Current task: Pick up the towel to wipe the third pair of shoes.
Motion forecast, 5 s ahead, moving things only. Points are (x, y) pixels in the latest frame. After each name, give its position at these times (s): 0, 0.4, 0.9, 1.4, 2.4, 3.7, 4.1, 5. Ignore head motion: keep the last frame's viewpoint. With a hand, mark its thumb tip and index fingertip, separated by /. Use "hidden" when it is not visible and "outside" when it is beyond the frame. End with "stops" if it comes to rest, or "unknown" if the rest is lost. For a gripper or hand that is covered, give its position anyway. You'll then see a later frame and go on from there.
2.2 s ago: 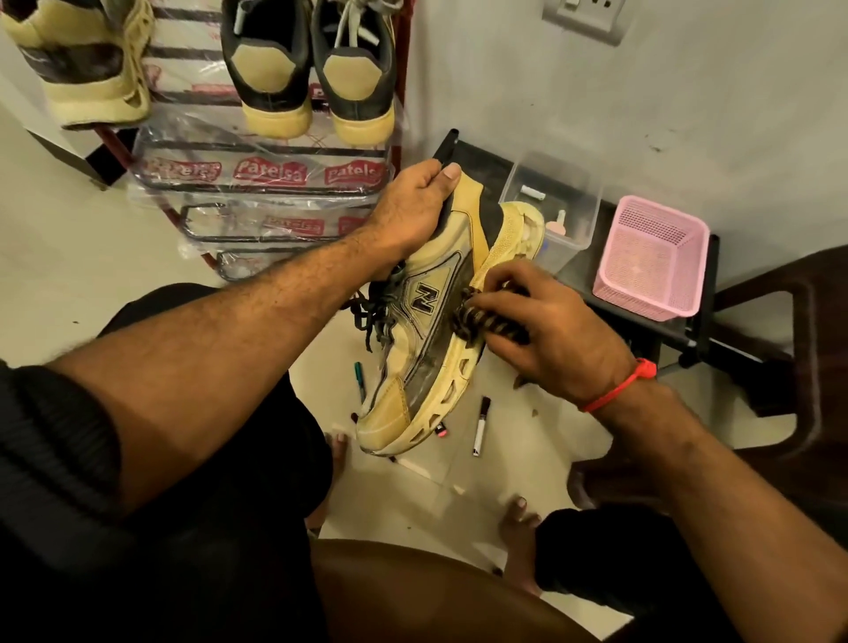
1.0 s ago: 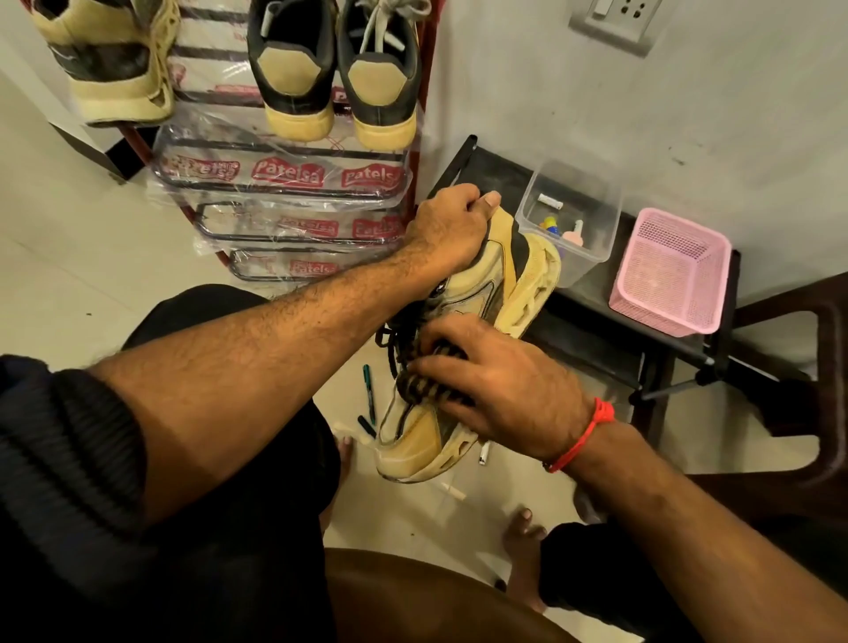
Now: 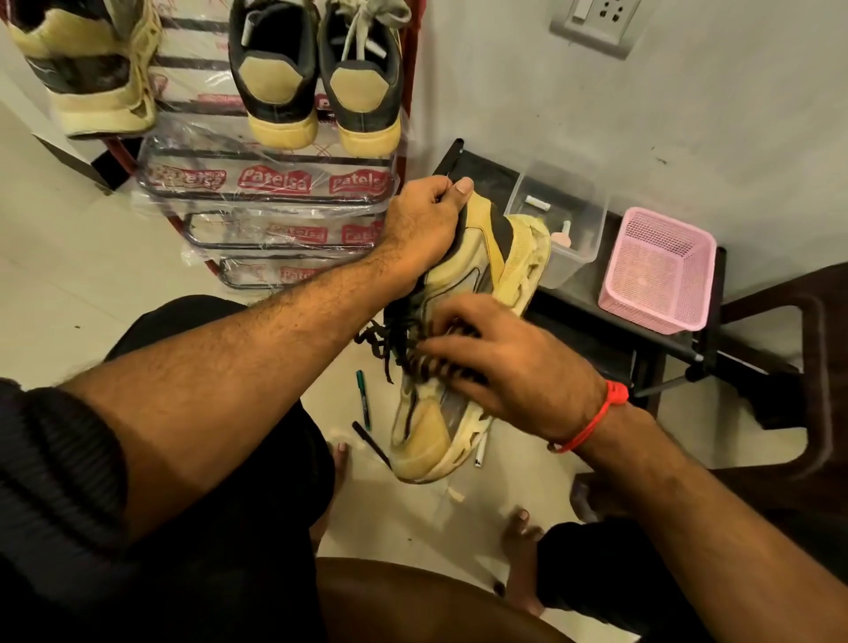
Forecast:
yellow and grey sneaker: (461, 325) (450, 329) (447, 327) (446, 327) (467, 308) (482, 329) (484, 342) (531, 344)
brown and black striped towel: (444, 358) (465, 339) (455, 351) (503, 321) (540, 332) (538, 383) (559, 373) (618, 353)
left hand: (466, 179)/(457, 218) (469, 180)/(465, 219) (483, 183)/(457, 229) (471, 177)/(455, 220) (467, 156)/(463, 196) (488, 198)/(468, 235) (524, 270)/(514, 282) (524, 372)/(505, 338)
right hand: (449, 376)/(432, 343) (457, 369)/(440, 335) (454, 371)/(444, 336) (489, 345)/(479, 313) (523, 280)/(531, 257) (475, 329)/(477, 266) (510, 329)/(512, 318) (571, 296)/(570, 292)

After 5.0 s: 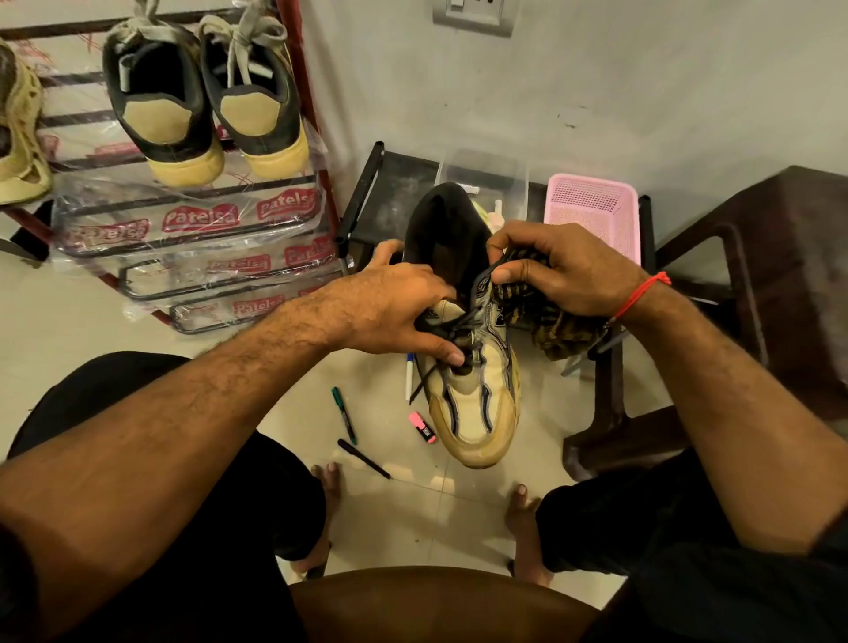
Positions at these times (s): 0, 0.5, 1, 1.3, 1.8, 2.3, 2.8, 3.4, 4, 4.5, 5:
yellow and grey sneaker: (466, 325) (447, 296) (416, 266) (453, 307) (402, 277) (407, 293) (394, 278) (383, 282) (379, 289) (383, 294) (383, 317)
brown and black striped towel: (546, 316) (517, 291) (465, 302) (487, 256) (426, 326) (410, 344) (395, 361) (439, 289) (396, 353) (435, 292) (408, 316)
left hand: (464, 353)/(444, 325) (451, 278)/(454, 269) (407, 231)/(404, 208) (438, 259)/(453, 242) (395, 225)/(405, 234) (413, 242)/(419, 251) (381, 231)/(380, 247) (368, 219)/(366, 231) (380, 229)/(375, 245) (381, 231)/(378, 242) (400, 246)/(393, 260)
right hand: (492, 271)/(491, 268) (498, 206)/(504, 198) (454, 306)/(434, 280) (484, 244)/(469, 207) (421, 347)/(402, 327) (410, 372)/(390, 351) (400, 367)/(379, 341) (422, 315)/(406, 286) (402, 358)/(376, 327) (418, 313)/(403, 286) (412, 317)/(395, 287)

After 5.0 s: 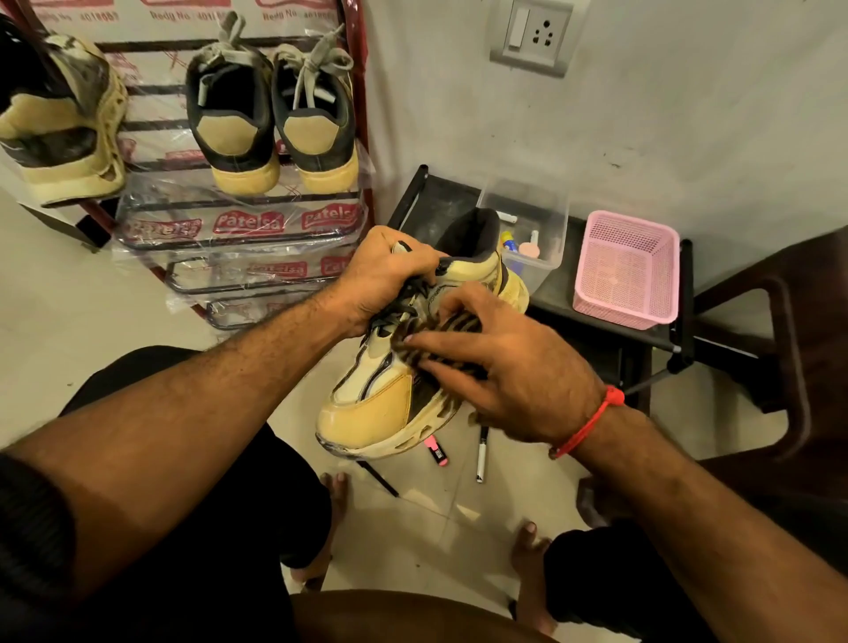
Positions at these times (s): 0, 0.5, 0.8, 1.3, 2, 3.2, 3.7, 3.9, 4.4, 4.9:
yellow and grey sneaker: (413, 338) (417, 337) (408, 339) (414, 331) (402, 298) (451, 265) (443, 270) (435, 270) (446, 272) (454, 272)
brown and black striped towel: (440, 342) (451, 324) (472, 303) (457, 328) (461, 317) (569, 242) (554, 249) (595, 247) (571, 245) (508, 263)
left hand: (438, 272)/(429, 283) (438, 264)/(424, 281) (431, 269)/(432, 272) (414, 266)/(447, 260) (387, 227)/(387, 229) (441, 235)/(443, 256) (437, 226)/(437, 252) (426, 229)/(428, 252) (437, 229)/(438, 254) (453, 234)/(450, 268)
right hand: (445, 344)/(430, 311) (439, 345)/(424, 308) (475, 314)/(461, 282) (440, 347)/(421, 313) (435, 333)/(427, 288) (541, 258)/(544, 230) (537, 262)/(543, 233) (584, 243)/(593, 212) (540, 257)/(546, 228) (499, 276)/(502, 247)

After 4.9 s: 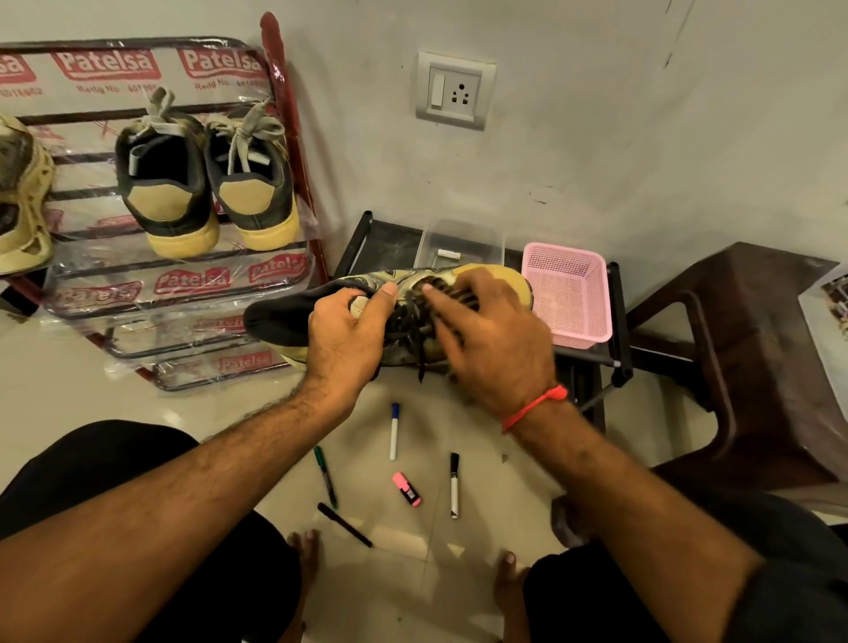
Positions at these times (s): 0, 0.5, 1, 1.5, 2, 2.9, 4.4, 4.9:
yellow and grey sneaker: (395, 318) (388, 316) (395, 306) (383, 303) (388, 317) (407, 392) (392, 382) (382, 380)
brown and black striped towel: (444, 305) (492, 282) (435, 313) (432, 301) (472, 300) (442, 347) (390, 380) (395, 363)
left hand: (389, 282)/(391, 314) (385, 281)/(388, 310) (406, 294)/(410, 316) (363, 268)/(370, 293) (375, 268)/(377, 287) (408, 374)/(399, 347) (388, 276)/(361, 312) (361, 262)/(341, 299)
right hand: (436, 319)/(437, 290) (468, 294)/(475, 268) (429, 314)/(430, 291) (446, 310)/(445, 280) (461, 299)/(459, 268) (429, 344)/(424, 318) (375, 399)/(363, 367) (404, 363)/(397, 336)

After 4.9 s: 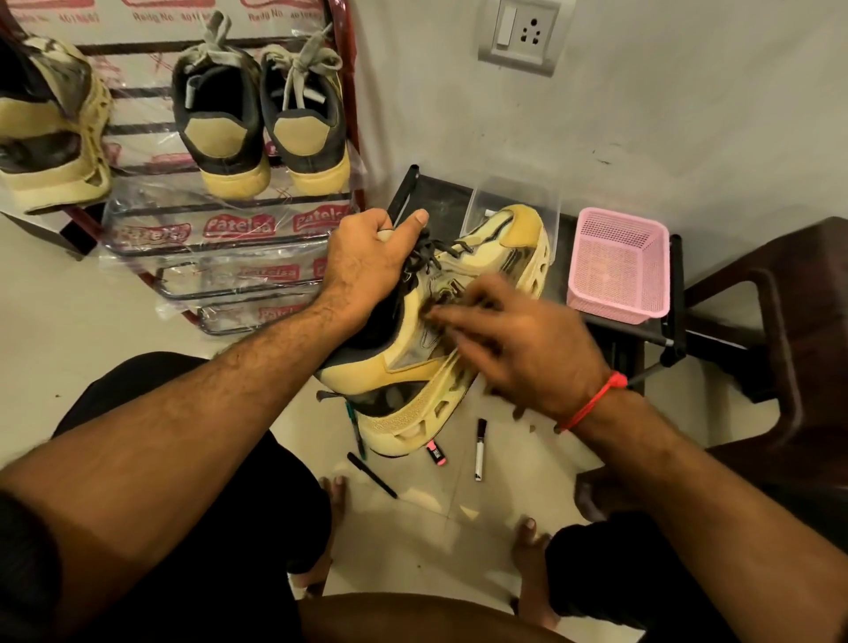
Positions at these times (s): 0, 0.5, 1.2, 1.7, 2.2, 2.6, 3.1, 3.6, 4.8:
yellow and grey sneaker: (431, 334) (427, 314) (423, 299) (437, 323) (426, 308) (439, 313) (434, 355) (436, 314) (77, 104)
brown and black striped towel: (450, 316) (477, 291) (461, 319) (543, 270) (482, 308) (576, 297) (461, 286) (444, 307) (363, 204)
left hand: (418, 210)/(395, 247) (401, 199)/(383, 238) (391, 196)/(382, 237) (422, 211)/(399, 248) (409, 195)/(387, 240) (439, 207)/(400, 244) (444, 234)/(417, 267) (401, 194)/(384, 241) outside
right hand: (462, 316)/(453, 288) (471, 303)/(463, 276) (434, 354)/(424, 326) (531, 267)/(529, 243) (477, 308)/(471, 280) (567, 229)/(564, 209) (451, 335)/(451, 256) (440, 341)/(424, 293) (361, 202)/(375, 152)

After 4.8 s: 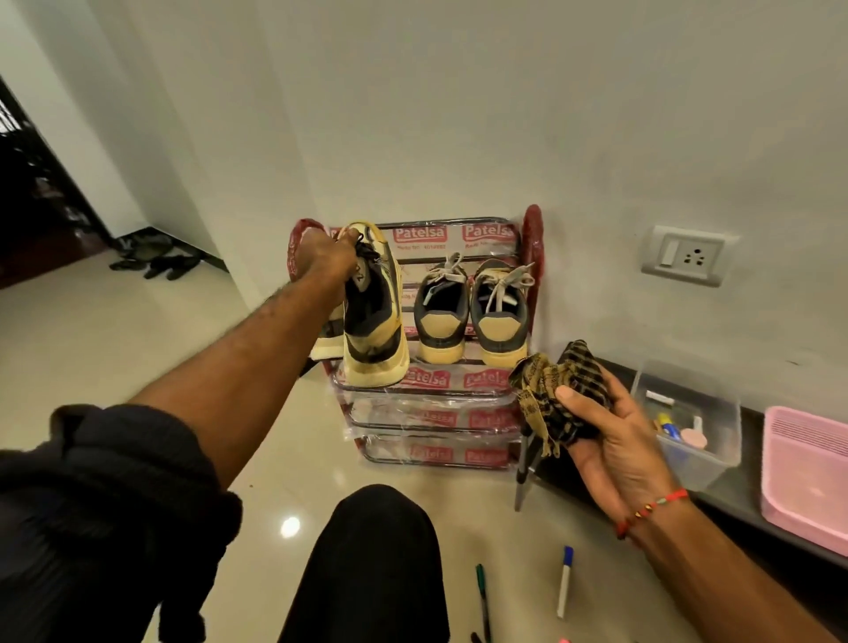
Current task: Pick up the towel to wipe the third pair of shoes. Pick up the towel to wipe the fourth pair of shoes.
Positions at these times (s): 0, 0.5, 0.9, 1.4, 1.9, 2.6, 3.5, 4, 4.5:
yellow and grey sneaker: (327, 338) (327, 338) (341, 318) (337, 314) (290, 253) (587, 469) (610, 525) (605, 515) (615, 536)
brown and black striped towel: (559, 395) (566, 391) (548, 398) (522, 417) (557, 421) (745, 476) (671, 486) (626, 518) (673, 511)
left hand: (352, 227)/(343, 242) (366, 247)/(378, 244) (344, 285)/(350, 278) (353, 307)/(339, 300) (288, 215)/(276, 200) (598, 424)/(595, 426) (623, 430)/(635, 481) (621, 440)/(628, 485) (620, 441)/(622, 493)
right hand: (562, 396)/(570, 357) (567, 394)/(576, 359) (547, 398)/(556, 364) (520, 420)/(528, 383) (555, 420)/(563, 376) (777, 466)/(787, 424) (659, 503)/(666, 451) (620, 552)/(610, 494) (655, 530)/(641, 482)

